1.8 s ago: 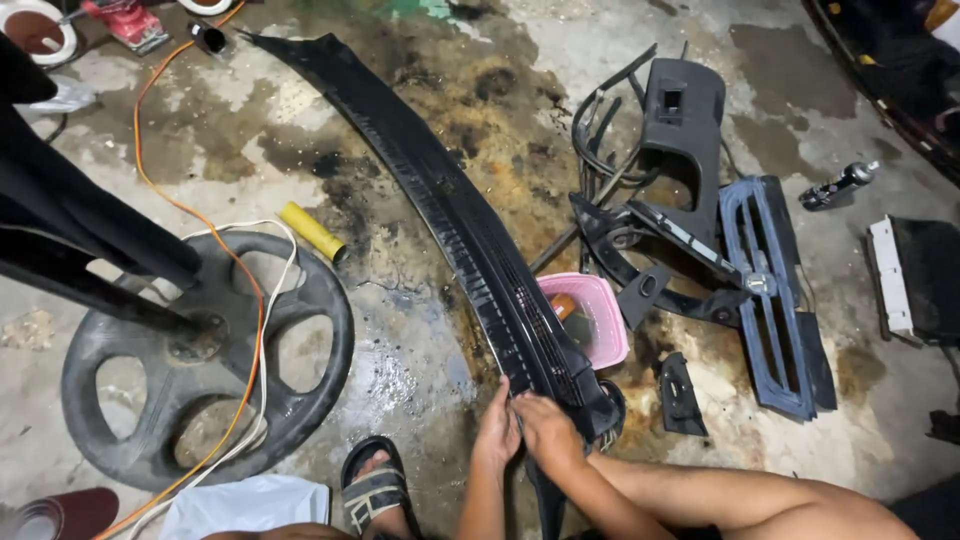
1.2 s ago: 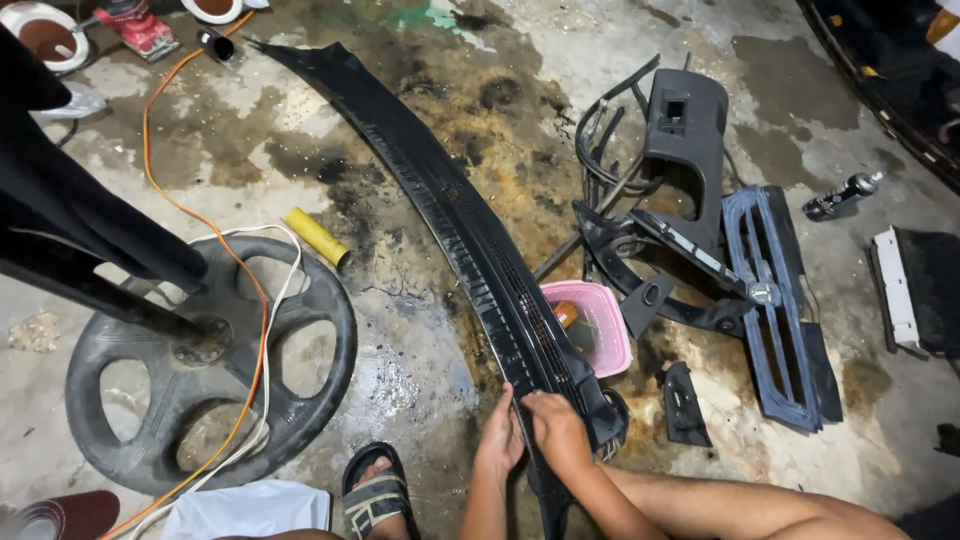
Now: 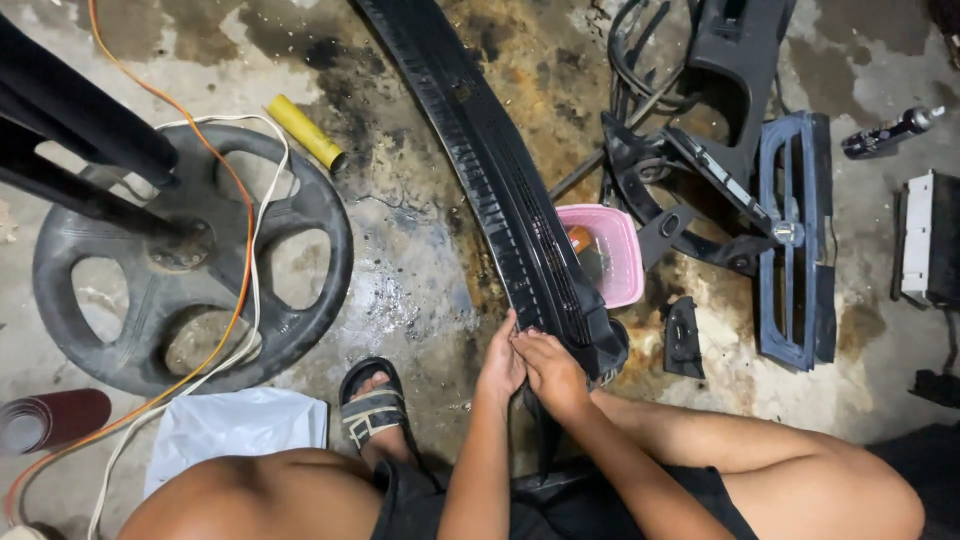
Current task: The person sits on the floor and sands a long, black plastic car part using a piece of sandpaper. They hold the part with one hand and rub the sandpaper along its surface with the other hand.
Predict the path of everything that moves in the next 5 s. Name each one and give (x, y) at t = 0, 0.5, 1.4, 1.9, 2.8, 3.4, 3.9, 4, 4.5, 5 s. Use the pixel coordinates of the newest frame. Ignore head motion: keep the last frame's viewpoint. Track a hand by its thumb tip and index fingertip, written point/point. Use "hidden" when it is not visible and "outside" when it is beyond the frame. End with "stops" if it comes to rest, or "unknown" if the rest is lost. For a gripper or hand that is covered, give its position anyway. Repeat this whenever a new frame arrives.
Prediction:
small reddish-brown sandpaper piece: hidden hidden hidden hidden (548, 334) (597, 341) (585, 346) stops
left hand: (513, 309)/(535, 320) (514, 309)/(537, 320) (517, 313)/(541, 318) (515, 305)/(536, 316) (519, 312)/(545, 320) (545, 321)/(535, 308) (539, 316)/(532, 314) (537, 318)/(531, 315) (538, 328)/(536, 320) (546, 317)/(535, 318)
right hand: (527, 355)/(512, 345) (536, 354)/(517, 343) (546, 350)/(529, 339) (539, 352)/(521, 338) (555, 345)/(541, 336) (610, 333)/(606, 320) (589, 339)/(586, 325) (588, 339)/(584, 327) stops

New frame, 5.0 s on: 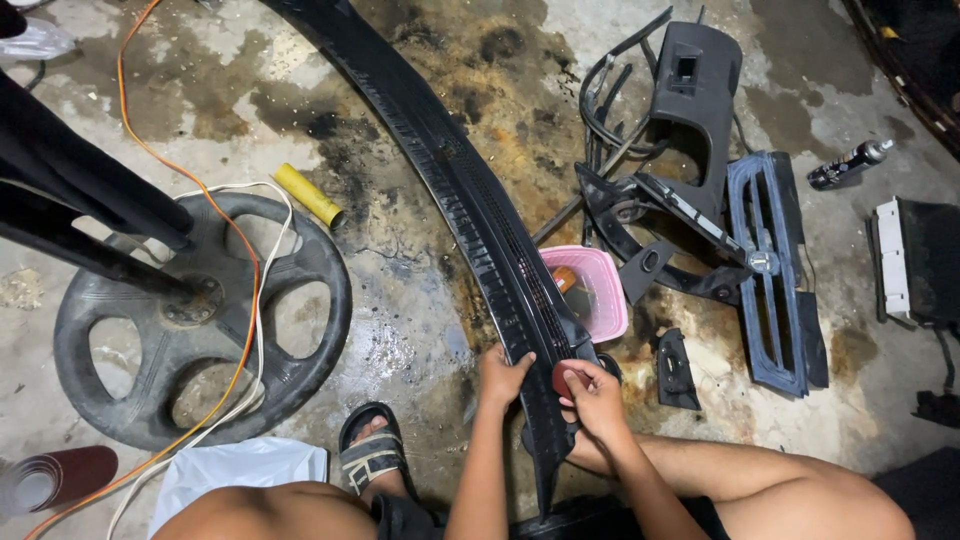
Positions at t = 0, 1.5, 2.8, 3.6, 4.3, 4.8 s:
left hand: (532, 352)/(522, 353) (538, 381)/(523, 352) (517, 346)/(537, 352) stops
right hand: (567, 372)/(563, 360) (558, 365)/(558, 352) (548, 394)/(532, 384) (540, 401)/(525, 393) (545, 394)/(527, 391) (538, 399)/(524, 399)

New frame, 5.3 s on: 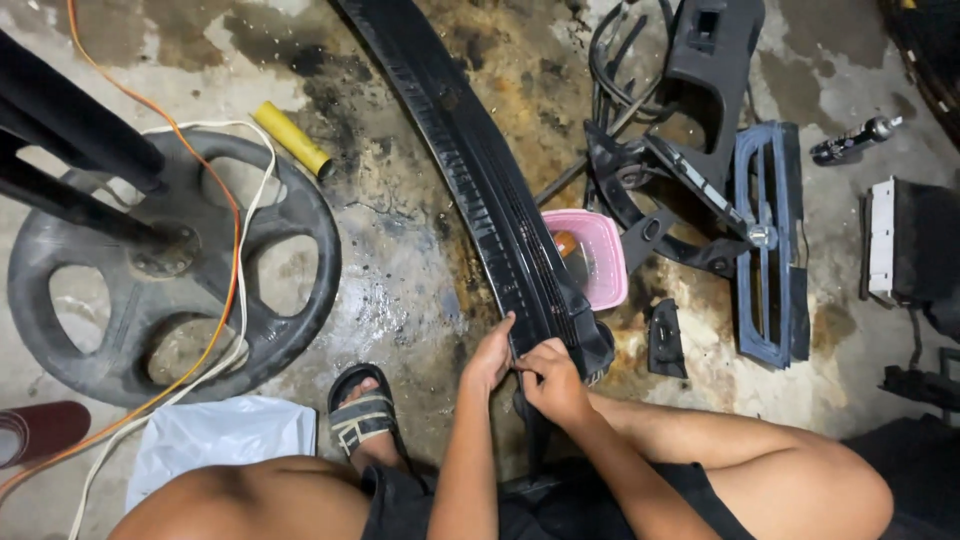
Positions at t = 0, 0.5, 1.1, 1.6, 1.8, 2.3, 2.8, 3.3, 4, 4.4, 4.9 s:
right hand: (529, 366)/(514, 367) (529, 365)/(519, 368) (532, 360)/(519, 361) (528, 368)/(514, 364) (534, 363)/(517, 359) (537, 359)/(522, 358) (542, 353)/(526, 350) (544, 346)/(533, 345) (523, 370)/(513, 360) (541, 363)/(527, 349) (554, 342)/(545, 331)

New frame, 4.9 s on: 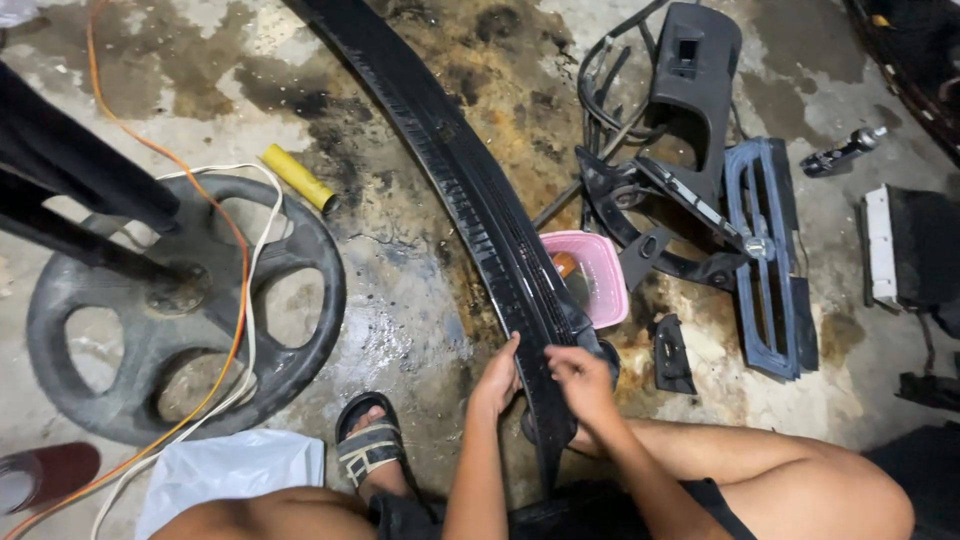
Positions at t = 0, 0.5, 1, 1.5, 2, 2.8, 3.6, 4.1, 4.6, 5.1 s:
small reddish-brown sandpaper piece: (550, 354) (597, 302) (592, 295) (587, 289) hidden hidden hidden hidden hidden hidden
left hand: (525, 330)/(539, 351) (539, 338)/(530, 337) (531, 342)/(537, 352) (533, 334)/(530, 339) (508, 323)/(552, 337) (496, 337)/(541, 345) (488, 345)/(543, 350) (488, 342)/(542, 349) (489, 347)/(539, 347) (481, 349)/(533, 348)
right hand: (557, 363)/(547, 352) (601, 300)/(605, 286) (564, 297)/(564, 292) (589, 288)/(589, 276) (550, 388)/(537, 376) (541, 385)/(519, 383) (550, 378)/(531, 377) (553, 396)/(534, 388) (544, 393)/(525, 392) (533, 399)/(517, 401)

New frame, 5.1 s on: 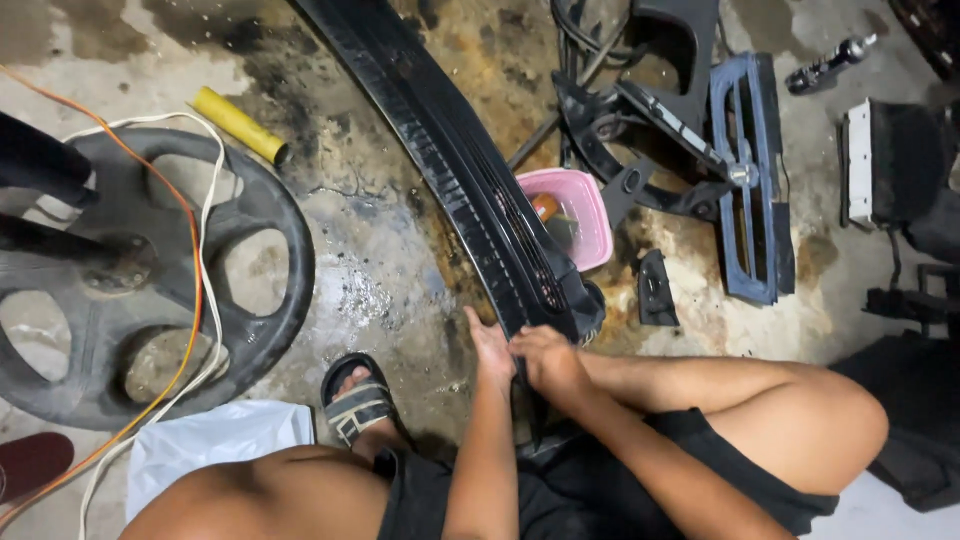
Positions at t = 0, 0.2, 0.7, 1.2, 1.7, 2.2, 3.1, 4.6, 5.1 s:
left hand: (466, 301)/(518, 296) (469, 303)/(522, 300) (472, 302)/(527, 299) (471, 297)/(531, 294) (477, 301)/(533, 299) (486, 291)/(534, 299) stops
right hand: (523, 348)/(507, 351) (527, 346)/(510, 349) (534, 340)/(516, 344) (539, 331)/(520, 333) (548, 326)/(529, 325) (535, 354)/(518, 353) (536, 349)/(518, 348) (551, 337)/(538, 331) (527, 340)/(509, 339)

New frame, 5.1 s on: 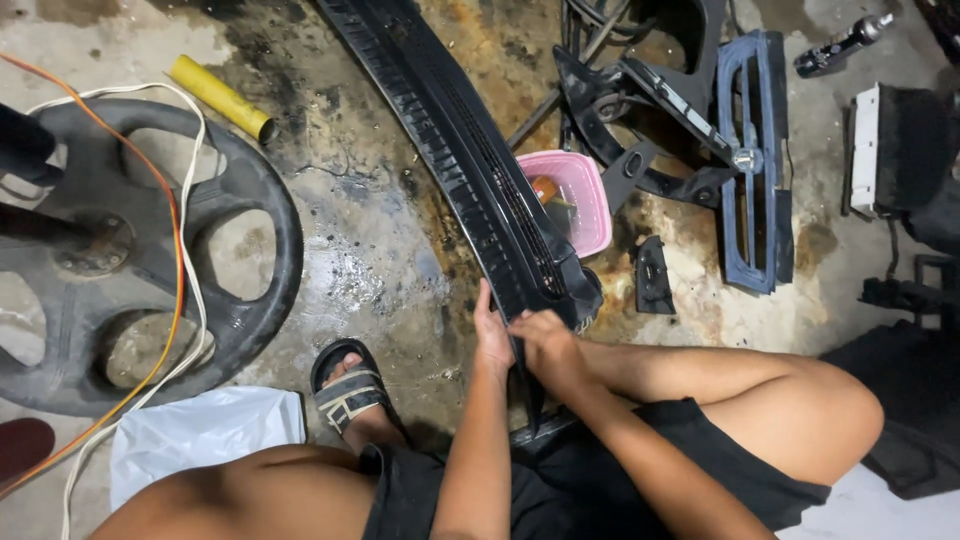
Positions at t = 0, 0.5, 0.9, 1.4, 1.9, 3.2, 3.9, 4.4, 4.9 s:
long black plastic car cowl panel: (430, 91) (432, 96) (430, 96) (429, 94) (428, 95) (412, 99) (437, 88) stops
small reddish-brown sandpaper piece: hidden hidden hidden hidden (523, 252) (582, 276) (631, 294) (615, 269) (604, 254)
left hand: (481, 276)/(525, 284) (487, 282)/(531, 289) (485, 277)/(528, 278) (486, 258)/(506, 266) (478, 265)/(515, 261) (470, 262)/(444, 253) (610, 290)/(605, 283) (590, 267)/(592, 260) (581, 253)/(584, 250)
right hand: (523, 332)/(505, 330) (543, 321)/(522, 320) (578, 275)/(568, 264) (568, 229)/(565, 223) (528, 254)/(513, 247) (585, 270)/(586, 254) (632, 291)/(633, 267) (629, 252)/(638, 269) (618, 249)/(619, 259)

